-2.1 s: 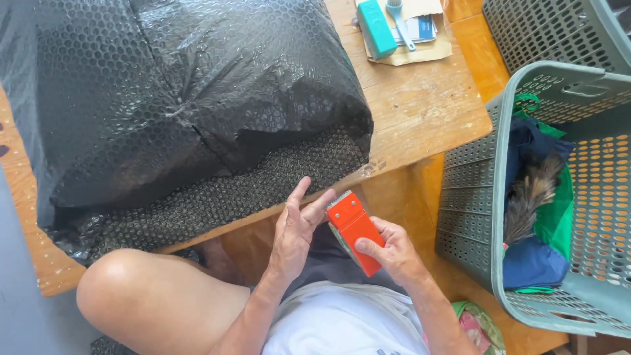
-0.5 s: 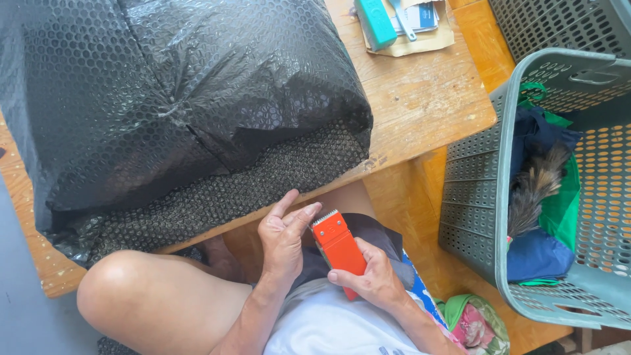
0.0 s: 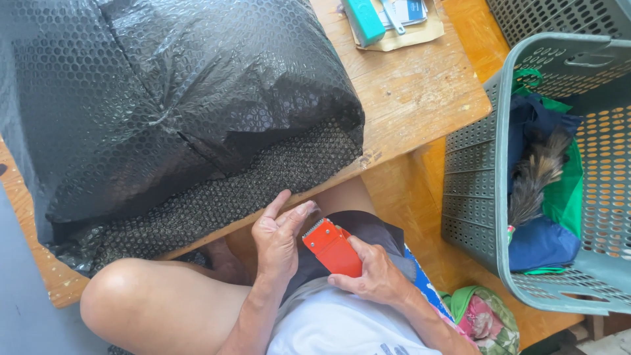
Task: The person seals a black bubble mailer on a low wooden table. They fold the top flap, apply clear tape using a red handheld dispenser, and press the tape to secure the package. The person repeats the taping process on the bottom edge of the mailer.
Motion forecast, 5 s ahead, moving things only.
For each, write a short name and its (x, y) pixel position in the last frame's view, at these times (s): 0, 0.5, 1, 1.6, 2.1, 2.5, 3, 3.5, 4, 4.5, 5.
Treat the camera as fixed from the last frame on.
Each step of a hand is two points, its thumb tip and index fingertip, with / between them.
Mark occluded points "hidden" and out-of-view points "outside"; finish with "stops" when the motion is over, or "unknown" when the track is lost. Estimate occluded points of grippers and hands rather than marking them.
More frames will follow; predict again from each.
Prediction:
red tape dispenser: (333, 249) (338, 239) (344, 239) (344, 247) (348, 244) (371, 215) (403, 87) stops
small piece of clear tape: (313, 216) hidden hidden hidden hidden hidden hidden (334, 193) (337, 205) (333, 217) (334, 217)
left hand: (305, 207)/(288, 191) (275, 205)/(292, 186) (320, 218)/(293, 183) (322, 224)/(292, 180) (337, 227)/(314, 188) (340, 239)/(315, 192) (298, 228)/(306, 181) (300, 226)/(306, 180) (322, 233)/(308, 185) (319, 238)/(300, 189) (330, 214)/(297, 179)
right hand: (331, 278)/(341, 260) (333, 264)/(348, 252) (337, 266)/(347, 251) (335, 271)/(344, 259) (339, 270)/(349, 257) (357, 231)/(363, 217) (379, 108)/(405, 96) (347, 181)/(340, 174) (339, 204)/(339, 201) (342, 222)/(345, 221) (341, 219)/(340, 210)

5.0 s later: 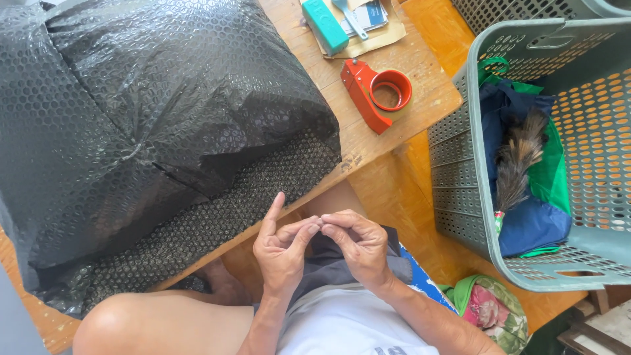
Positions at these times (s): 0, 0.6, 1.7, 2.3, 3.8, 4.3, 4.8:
red tape dispenser: (375, 93) (375, 93) (375, 93) (375, 93) (329, 248) (327, 250) (325, 264)
left hand: (314, 224)/(280, 193) (320, 227)/(288, 196) (320, 232)/(293, 199) (317, 229)/(291, 199) (254, 224)/(277, 196) (289, 224)/(284, 205) (290, 226)/(294, 214)
right hand: (325, 227)/(324, 219) (325, 224)/(329, 207) (428, 131)/(442, 131) (432, 131)/(452, 128) (336, 266)/(329, 250) (333, 271)/(330, 257) (329, 289)/(336, 274)

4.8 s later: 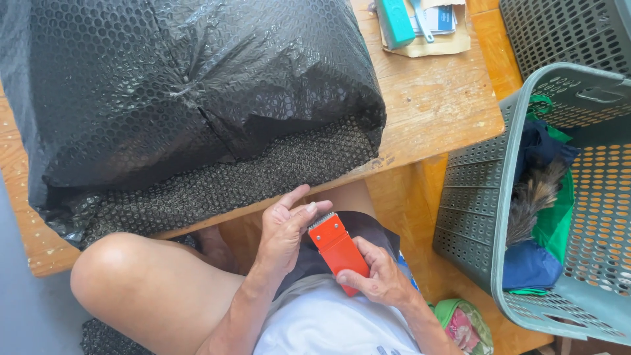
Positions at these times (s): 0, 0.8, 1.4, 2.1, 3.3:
red tape dispenser: (338, 250) (333, 253) (340, 248) (338, 250) (397, 181)
small piece of clear tape: hidden (314, 218) (323, 207) (326, 208) hidden
left hand: (314, 205)/(317, 194) (311, 204)/(311, 190) (279, 188)/(305, 180) (277, 188)/(302, 175) (335, 228)/(309, 173)
right hand: (336, 276)/(345, 263) (332, 283)/(344, 262) (337, 275)/(349, 261) (337, 279)/(346, 261) (385, 199)/(401, 191)

